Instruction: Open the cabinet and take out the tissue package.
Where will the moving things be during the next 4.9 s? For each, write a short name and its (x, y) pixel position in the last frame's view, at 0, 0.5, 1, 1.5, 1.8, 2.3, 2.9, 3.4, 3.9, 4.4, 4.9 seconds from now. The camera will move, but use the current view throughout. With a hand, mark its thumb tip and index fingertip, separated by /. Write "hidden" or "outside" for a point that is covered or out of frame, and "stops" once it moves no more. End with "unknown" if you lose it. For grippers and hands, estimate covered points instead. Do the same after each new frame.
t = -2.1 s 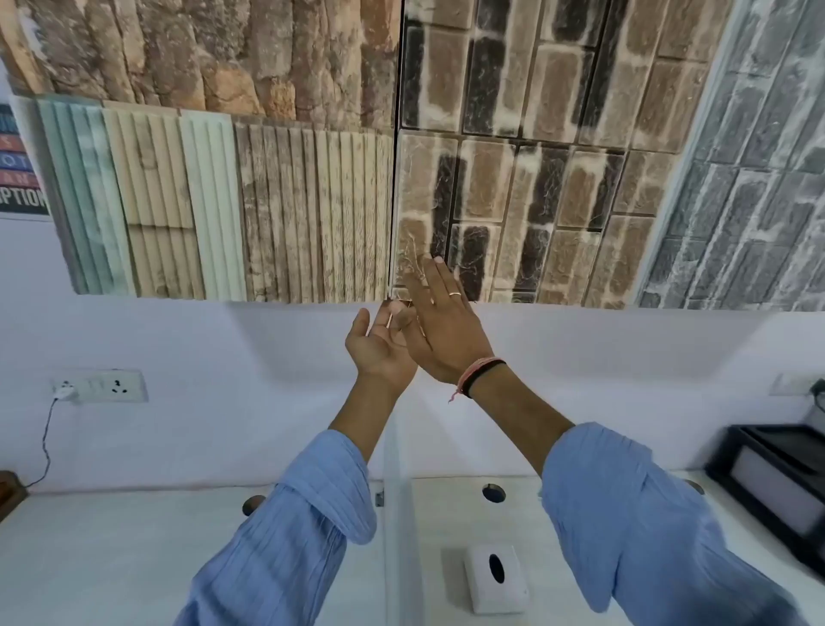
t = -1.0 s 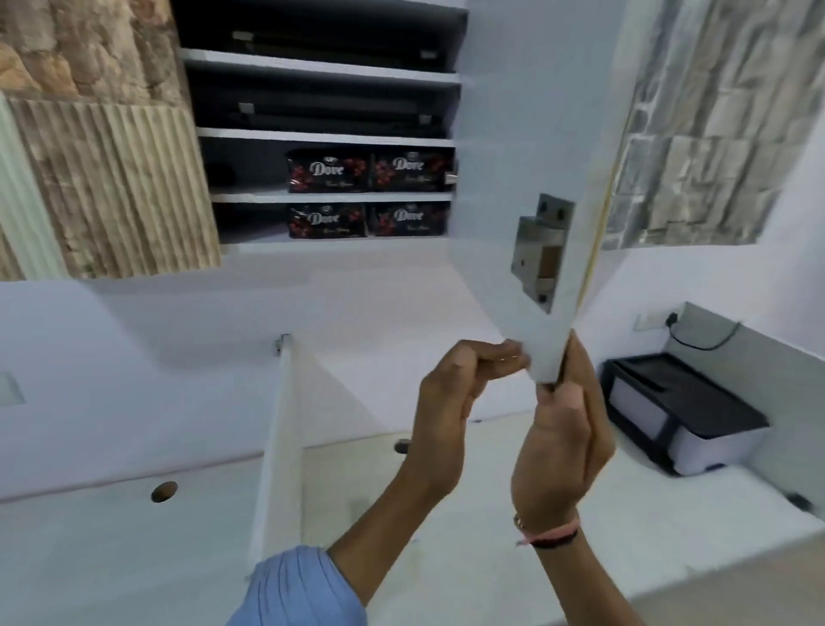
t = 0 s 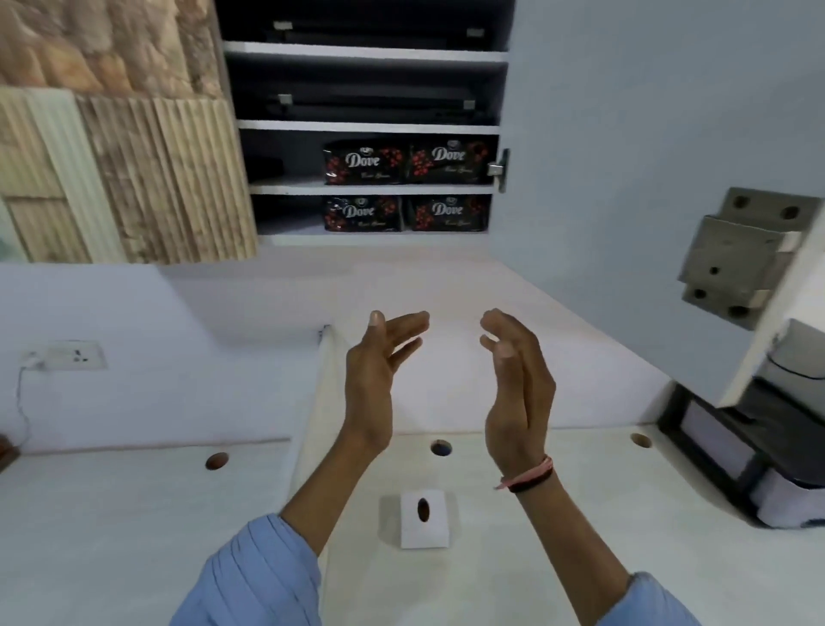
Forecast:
black and clear Dove tissue package: (362, 214) (362, 214) (362, 215) (367, 224) (360, 228) (362, 242) (373, 302) (372, 311) (369, 318) (418, 386) (415, 487)
stack of white tissues: hidden hidden hidden hidden hidden (356, 220) (368, 290) (368, 300) (366, 305) (416, 374) (422, 477)
left hand: (378, 318)/(421, 319) (291, 211)/(318, 226) (278, 228)/(309, 240) (283, 247)/(316, 258) (299, 238)/(336, 260) (324, 250)/(332, 252) (359, 318)/(357, 309) (360, 325)/(363, 318) (358, 331)/(357, 321) (387, 388)/(382, 387) (402, 514)/(397, 508)
right hand: (510, 341)/(494, 318) (404, 226)/(402, 221) (397, 222)/(403, 229) (402, 231)/(408, 221) (400, 243)/(404, 231) (421, 260)/(410, 251) (396, 273)/(391, 281) (419, 233)/(428, 232) (425, 243)/(422, 243) (427, 364)/(434, 346) (470, 466)/(466, 464)

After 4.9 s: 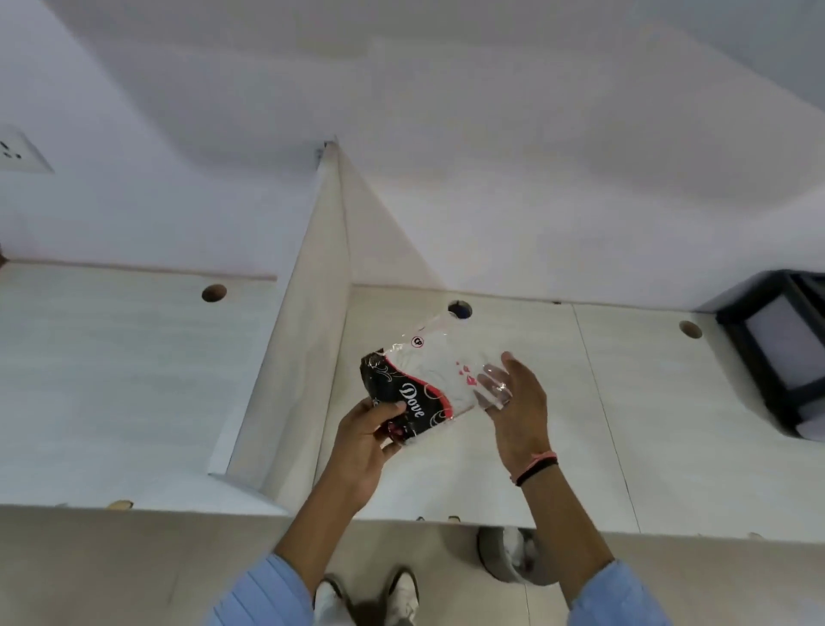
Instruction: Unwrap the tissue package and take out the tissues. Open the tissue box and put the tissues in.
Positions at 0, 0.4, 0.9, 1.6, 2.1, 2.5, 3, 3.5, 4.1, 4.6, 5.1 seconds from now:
black and clear Dove tissue package: (425, 381) (398, 412) (416, 434) (391, 432) (365, 438) (357, 438) (342, 430) stops
stack of white tissues: (436, 370) (407, 412) (427, 437) (495, 412) (419, 424) (395, 426) (373, 444) (373, 447) (364, 449) stops
white tissue box with oval slot: (431, 381) (431, 381) (431, 381) (431, 381) (431, 381) (431, 381) (431, 381) (431, 381) (431, 381) (434, 380) (435, 405)
left hand: (406, 412)/(401, 401) (378, 429)/(380, 414) (396, 435)/(398, 423) (370, 443)/(366, 441) (358, 461)/(344, 441) (350, 445)/(360, 454) (362, 457)/(345, 450) (334, 472)/(351, 459) (392, 424)/(398, 418) (382, 417)/(386, 410) (417, 393)/(425, 400)
right hand: (500, 366)/(495, 360) (449, 422)/(442, 414) (440, 445)/(424, 438) (505, 421)/(503, 408) (433, 437)/(429, 428) (406, 438)/(408, 433) (387, 464)/(403, 455) (399, 488)/(384, 464) (429, 402)/(455, 386) (402, 398)/(428, 386) (444, 413)/(439, 413)

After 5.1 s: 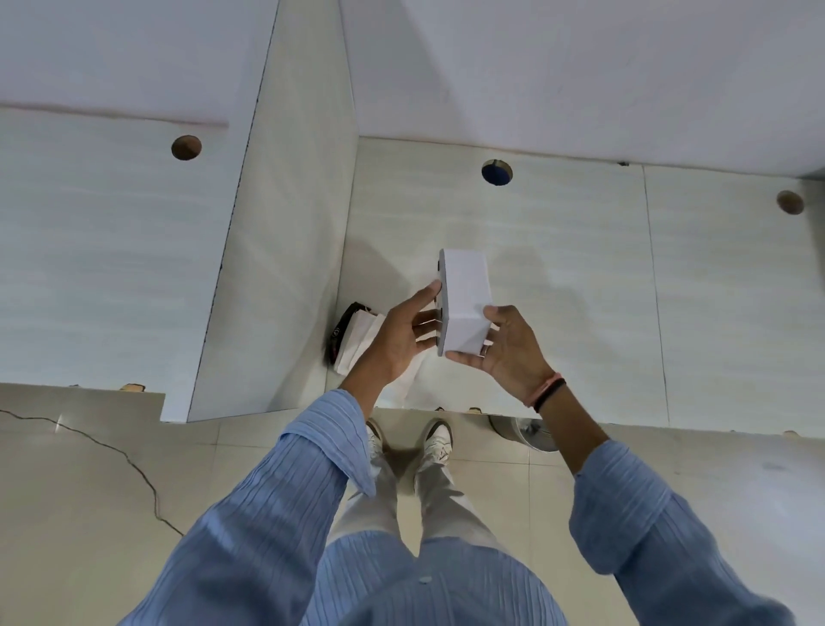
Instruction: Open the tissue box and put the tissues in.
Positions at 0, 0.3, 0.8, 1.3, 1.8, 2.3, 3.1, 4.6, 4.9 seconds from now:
white tissue box with oval slot: (464, 302) (471, 309) (464, 327) (489, 317) (510, 329) (497, 341) (483, 347) stops
grey square tissue box lid: (441, 302) (447, 310) (441, 333) (444, 325) (433, 326) (446, 315) (445, 316) (414, 282) (414, 282)
left hand: (443, 289)/(452, 297) (450, 297)/(456, 302) (443, 323)/(452, 306) (433, 312)/(443, 308) (428, 319)/(428, 312) (425, 309)/(438, 311) (423, 307)/(427, 310) (388, 352)/(349, 339) (392, 363)/(364, 342)
right hand: (478, 316)/(469, 312) (487, 333)/(473, 321) (467, 330)/(460, 315) (494, 320)/(482, 313) (537, 329)/(497, 330) (524, 342)/(495, 343) (521, 350)/(512, 355) (415, 356)/(405, 349) (415, 360)/(398, 351)

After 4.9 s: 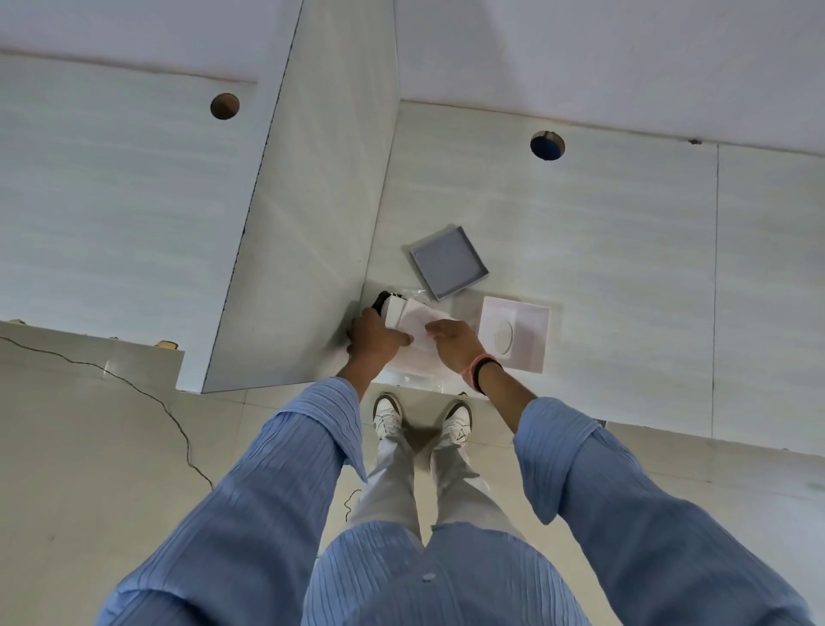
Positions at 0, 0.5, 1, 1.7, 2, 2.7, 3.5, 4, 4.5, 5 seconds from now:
black and clear Dove tissue package: (384, 306) (384, 306) (384, 306) (381, 305) (391, 322) stops
stack of white tissues: (418, 336) (423, 318) (421, 330) (422, 334) (434, 333) (444, 337) (439, 305) (474, 319) (528, 344) (522, 333)
left hand: (417, 343)/(390, 319) (434, 329)/(424, 315) (412, 324)/(396, 303) (399, 325)/(395, 329) (444, 318)/(436, 329) (411, 328)/(416, 337) (430, 319)/(423, 294) (465, 308)/(459, 310) (518, 341)/(499, 346) (497, 345)/(479, 319)
right hand: (441, 342)/(424, 332) (447, 292)/(437, 308) (431, 301)/(434, 315) (440, 306)/(442, 317) (445, 283)/(441, 310) (426, 317)/(466, 316) (453, 324)/(454, 297) (497, 291)/(495, 308) (545, 313)/(551, 335) (539, 315)/(538, 324)

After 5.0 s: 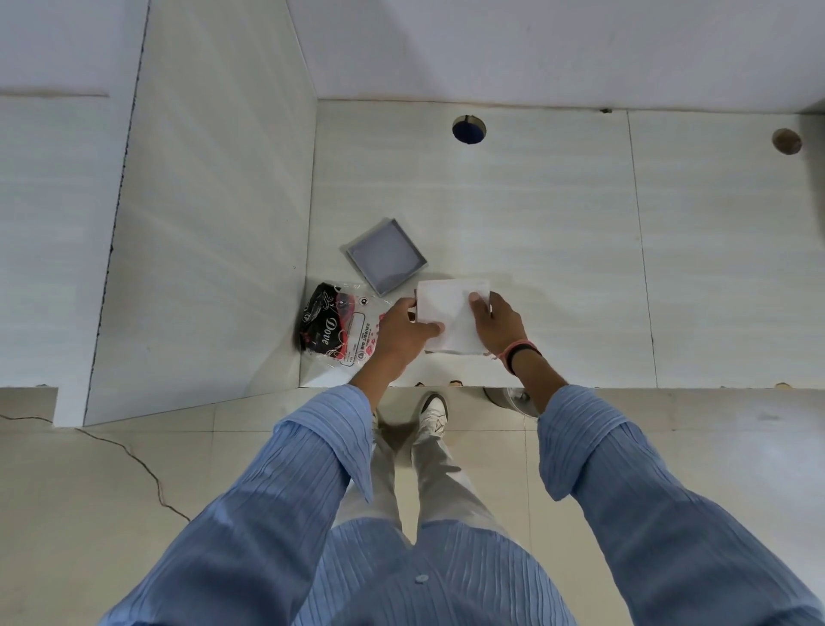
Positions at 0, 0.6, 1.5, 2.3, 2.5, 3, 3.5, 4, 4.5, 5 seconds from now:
stack of white tissues: (452, 315) (447, 322) (438, 319) stops
white tissue box with oval slot: (454, 319) (448, 314) (439, 316) stops
left hand: (440, 330)/(421, 308) (448, 335)/(429, 318) (412, 329)/(416, 318) (423, 327)/(395, 317) (427, 329)/(393, 302) (427, 352)/(420, 312) (423, 352)/(411, 318) (407, 330)/(411, 310) (413, 338)/(416, 313) (409, 336)/(414, 308)
right hand: (477, 295)/(480, 304) (470, 306)/(482, 307) (458, 308)/(474, 309) (457, 325)/(474, 302) (454, 319)/(475, 304) (455, 357)/(444, 306) (440, 355)/(443, 324) (454, 333)/(452, 309) (463, 341)/(457, 304) (463, 340)/(458, 307)

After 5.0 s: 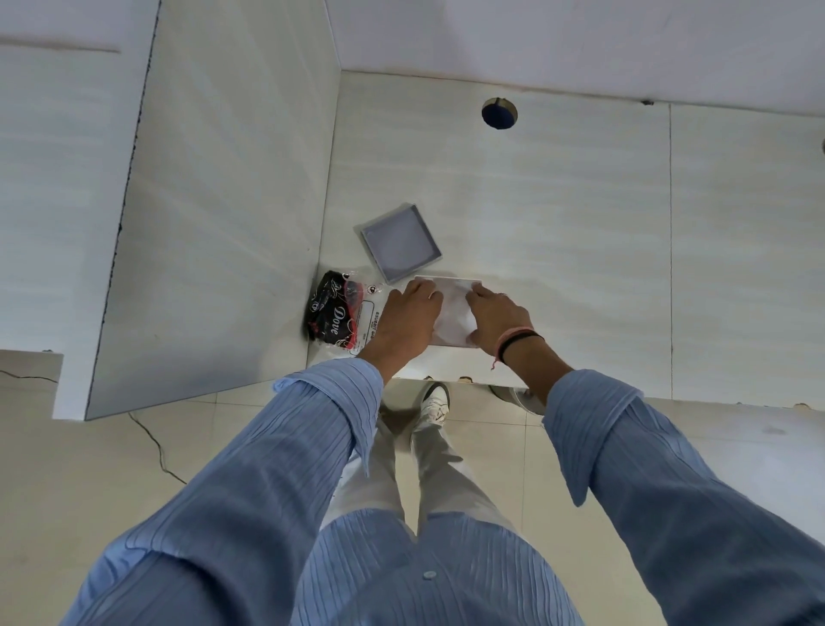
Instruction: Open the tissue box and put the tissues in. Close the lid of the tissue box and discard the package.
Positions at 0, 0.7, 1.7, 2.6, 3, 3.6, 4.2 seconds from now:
stack of white tissues: (451, 311) (448, 312) (446, 319) hidden hidden hidden (459, 282)
white tissue box with oval slot: (449, 312) (449, 312) (449, 312) (449, 312) (445, 315) (459, 283) (460, 297)
grey square tissue box lid: (400, 241) (400, 241) (447, 258) (448, 311) (446, 311) (456, 297) hidden
left hand: (422, 329)/(429, 300) (419, 305)/(426, 291) (417, 214)/(418, 238) (412, 308)/(418, 301) (414, 312)/(412, 316) (423, 284)/(428, 285) (432, 305)/(429, 292)
right hand: (477, 337)/(474, 302) (476, 322)/(473, 301) (485, 273)/(496, 252) (481, 310)/(482, 314) (479, 312)/(481, 310) (496, 293)/(490, 292) (491, 320)/(497, 294)

